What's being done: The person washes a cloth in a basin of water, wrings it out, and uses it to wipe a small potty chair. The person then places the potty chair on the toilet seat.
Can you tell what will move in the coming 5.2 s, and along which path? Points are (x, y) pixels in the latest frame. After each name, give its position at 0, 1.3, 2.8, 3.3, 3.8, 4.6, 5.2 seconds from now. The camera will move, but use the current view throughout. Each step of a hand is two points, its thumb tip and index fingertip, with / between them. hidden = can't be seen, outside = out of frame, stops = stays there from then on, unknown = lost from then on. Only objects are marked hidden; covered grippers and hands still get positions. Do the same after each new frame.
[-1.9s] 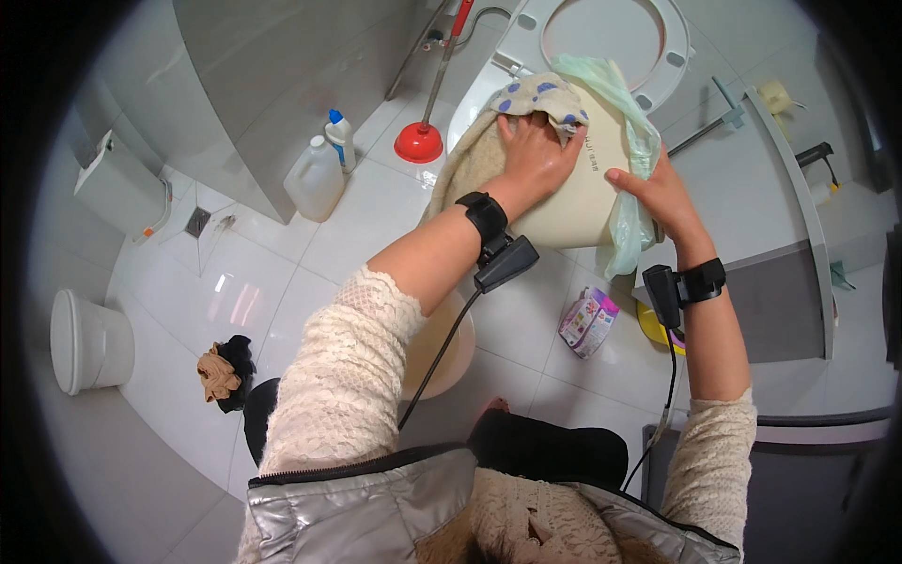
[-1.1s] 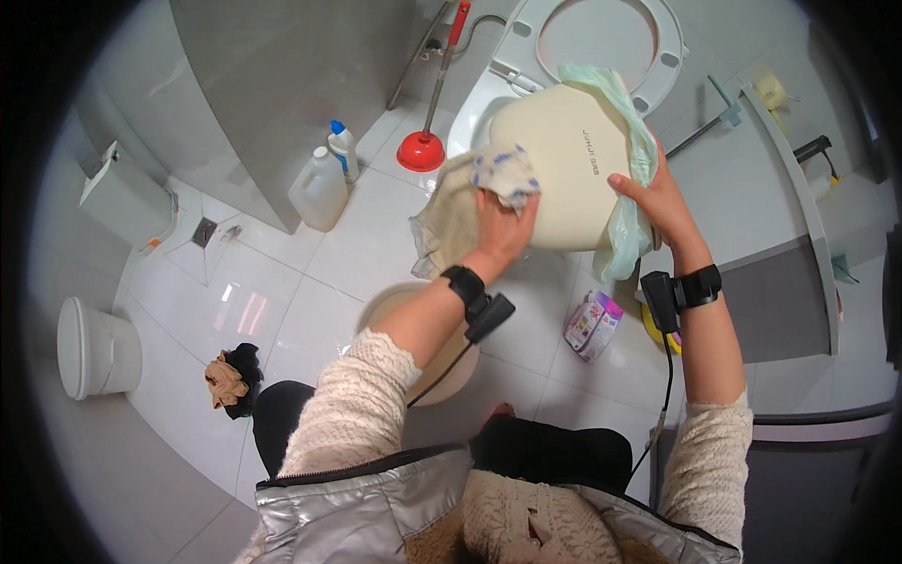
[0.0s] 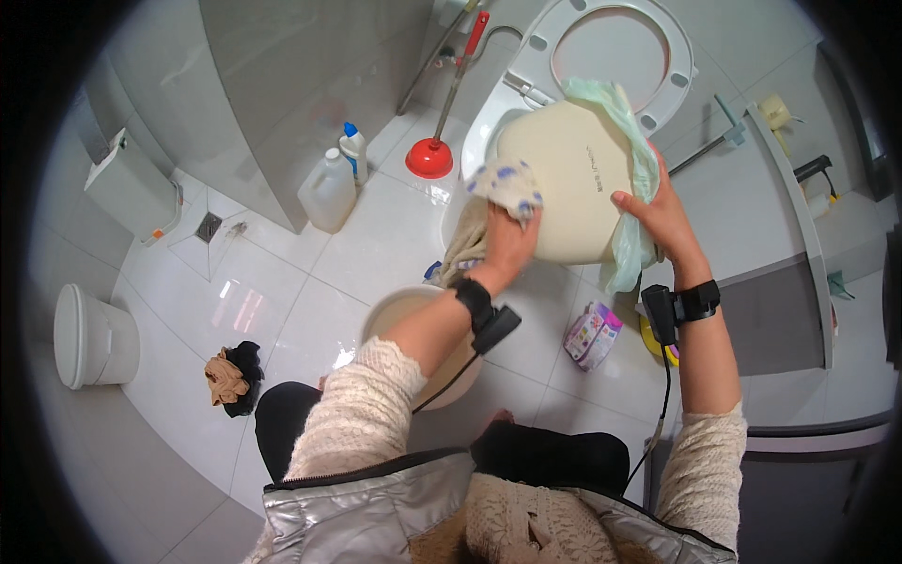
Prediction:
cream plastic bin with green liner: (574, 180) (587, 202) (575, 180) (571, 180) (573, 179) (571, 180) (564, 178)
beige cloth with blue pattern: (483, 211) (521, 155) (493, 216) (505, 217) (507, 202) (501, 199) (505, 227)
left hand: (540, 210)/(531, 186) (607, 169)/(600, 137) (532, 221)/(524, 195) (535, 225)/(529, 200) (526, 217)/(521, 191) (521, 219)/(519, 201) (527, 241)/(528, 218)

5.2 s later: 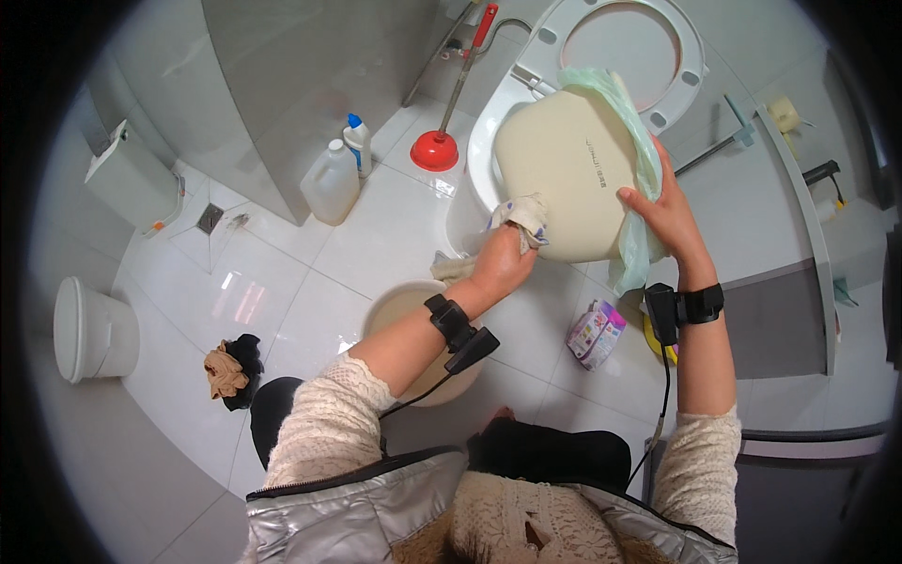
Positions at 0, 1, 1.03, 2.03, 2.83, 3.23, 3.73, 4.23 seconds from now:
cream plastic bin with green liner: (574, 175) (582, 178) (584, 179) (587, 179) (587, 177) (577, 175) (593, 187) (585, 178)
beige cloth with blue pattern: (512, 223) (528, 140) (528, 135) (511, 112) (524, 174) (512, 156) (541, 135) (520, 126)
left hand: (534, 238)/(536, 215) (555, 170)/(547, 138) (554, 162)/(544, 133) (534, 115)/(516, 108) (536, 193)/(531, 166) (524, 181)/(520, 157) (588, 175)/(582, 138) (543, 132)/(525, 117)
right hand: (625, 190)/(644, 135) (625, 195)/(646, 141) (626, 196)/(647, 141) (629, 204)/(652, 147) (634, 198)/(657, 148) (627, 198)/(650, 142) (621, 199)/(645, 139) (630, 200)/(653, 143)

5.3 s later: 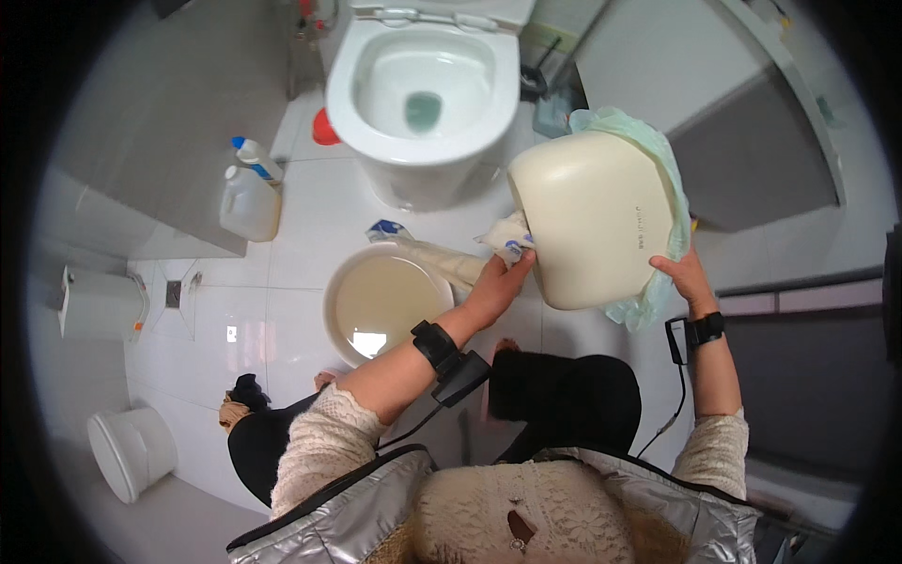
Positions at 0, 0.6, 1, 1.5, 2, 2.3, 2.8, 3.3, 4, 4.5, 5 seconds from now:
cream plastic bin with green liner: (598, 219) (542, 302) (532, 299) (534, 295) (530, 295) stops
beige cloth with blue pattern: (465, 258) (466, 306) (463, 306) (457, 273) (463, 281) (460, 271) (463, 280) (460, 287) (457, 285) (482, 286) (488, 282)
left hand: (531, 256)/(531, 244) (513, 327)/(510, 329) (510, 330)/(498, 338) (498, 294)/(492, 284) (487, 309)/(488, 293) (491, 288)/(490, 275) (484, 301)/(488, 285) (476, 326)/(478, 316) (474, 322)/(477, 310) (505, 307)/(512, 295) (508, 304)/(513, 294)
right hand: (651, 262)/(666, 209) (582, 309)/(586, 277) (571, 299)/(570, 268) (543, 304)/(560, 257) (538, 307)/(555, 255) (539, 309)/(553, 256) (536, 313)/(545, 255) (538, 311)/(545, 254) unknown

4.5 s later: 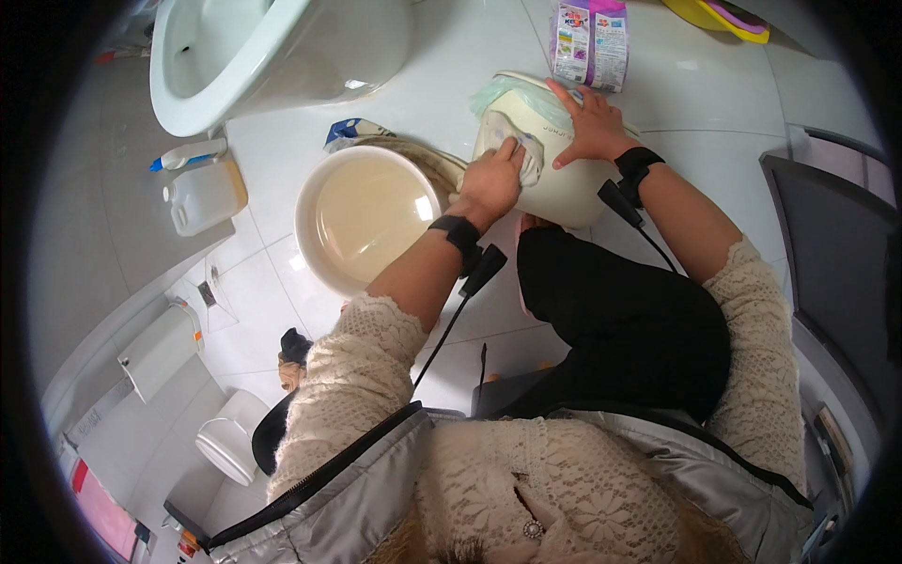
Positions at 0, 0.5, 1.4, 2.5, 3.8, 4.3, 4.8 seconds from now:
beige cloth with blue pattern: (472, 155) (478, 149) (483, 135) (434, 163) (451, 163) (443, 165) (439, 163)
left hand: (513, 175)/(519, 155) (514, 170)/(520, 153) (520, 147)/(521, 124) (468, 207)/(469, 185) (486, 196)/(486, 179) (479, 215)/(477, 195) (477, 203)/(472, 181)
right hand: (562, 164)/(549, 83) (563, 100)/(571, 92) (562, 99)/(571, 99) (558, 98)/(573, 98) stops

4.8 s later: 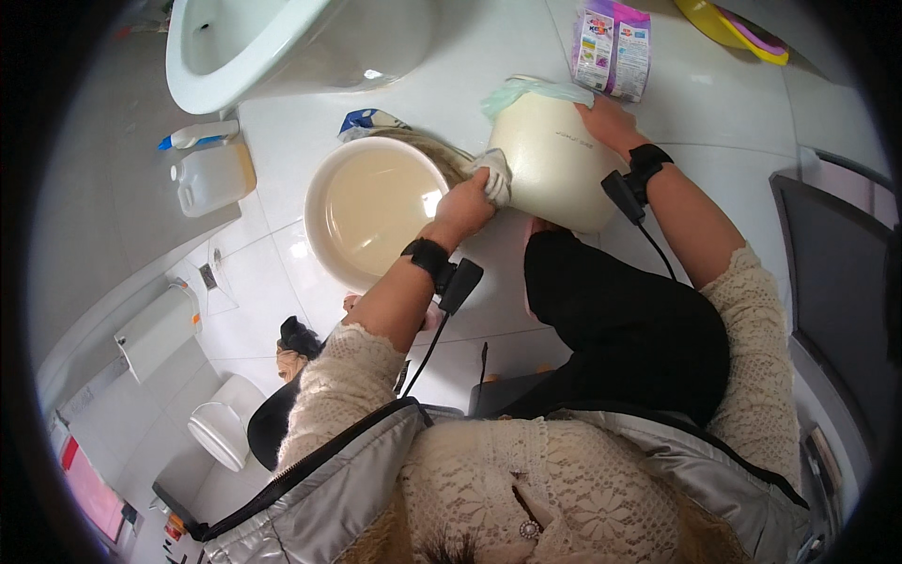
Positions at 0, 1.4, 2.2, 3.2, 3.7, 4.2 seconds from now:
beige cloth with blue pattern: (454, 159) (466, 168) (487, 174) (486, 164) (468, 170) (458, 163)
left hand: (490, 203)/(486, 180) (501, 208)/(508, 189) (536, 214)/(541, 194) (532, 187)/(537, 170) (503, 217)/(500, 199) (493, 203)/(486, 181)

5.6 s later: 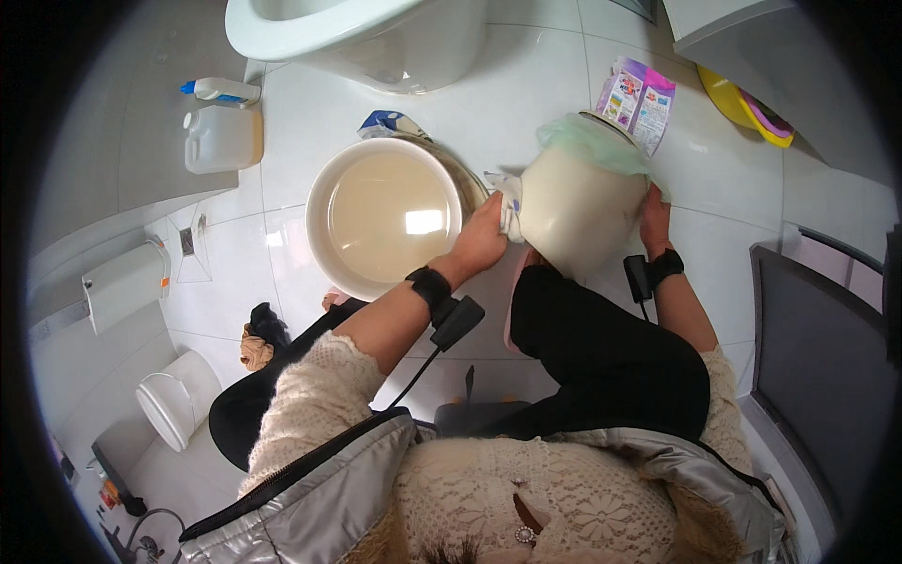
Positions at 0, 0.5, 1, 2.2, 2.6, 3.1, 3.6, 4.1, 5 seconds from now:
cream plastic bin with green liner: (584, 197) (583, 218) (580, 204) (702, 175) (710, 172) hidden hidden hidden (702, 315)
beige cloth with blue pattern: (476, 189) (492, 194) (432, 246) (390, 270) (355, 279) (330, 271) stops
round pale wash basin: (383, 217) (383, 217) (383, 217) (383, 217) (383, 217) (386, 208) (364, 213) (326, 221) (221, 376)
left hand: (500, 226)/(507, 193) (538, 215)/(565, 190) (486, 268)/(513, 250) (363, 230)/(361, 197) (431, 264)/(447, 226) (462, 244)/(473, 225) (438, 252)/(443, 222) (390, 257)/(395, 229) (346, 391)/(379, 258)
right hand: (653, 182)/(642, 177) (636, 180)/(628, 182) (651, 184)/(642, 181) (786, 232)/(766, 210) (792, 215)/(773, 185) unknown

